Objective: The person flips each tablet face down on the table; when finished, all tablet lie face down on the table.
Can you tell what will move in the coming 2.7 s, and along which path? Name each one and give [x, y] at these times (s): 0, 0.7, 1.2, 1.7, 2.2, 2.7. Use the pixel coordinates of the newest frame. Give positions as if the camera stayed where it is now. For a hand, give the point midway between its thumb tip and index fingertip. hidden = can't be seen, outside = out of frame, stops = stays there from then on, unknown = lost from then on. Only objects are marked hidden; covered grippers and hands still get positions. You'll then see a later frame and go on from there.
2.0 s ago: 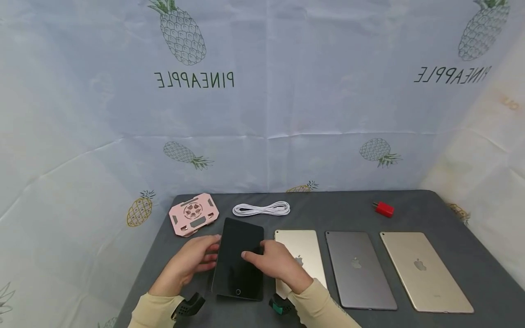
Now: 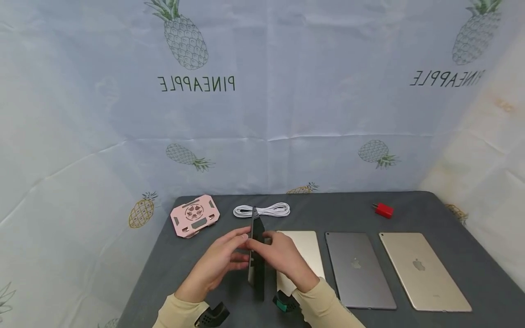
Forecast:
small space-gray tablet with black screen: [257, 249] [268, 252] [268, 257] [250, 261] [239, 265] [240, 265]
left hand: [248, 235] [247, 239] [245, 248] [229, 251] [219, 251] [219, 251]
right hand: [253, 242] [267, 239] [277, 243] [264, 250] [255, 263] [255, 266]

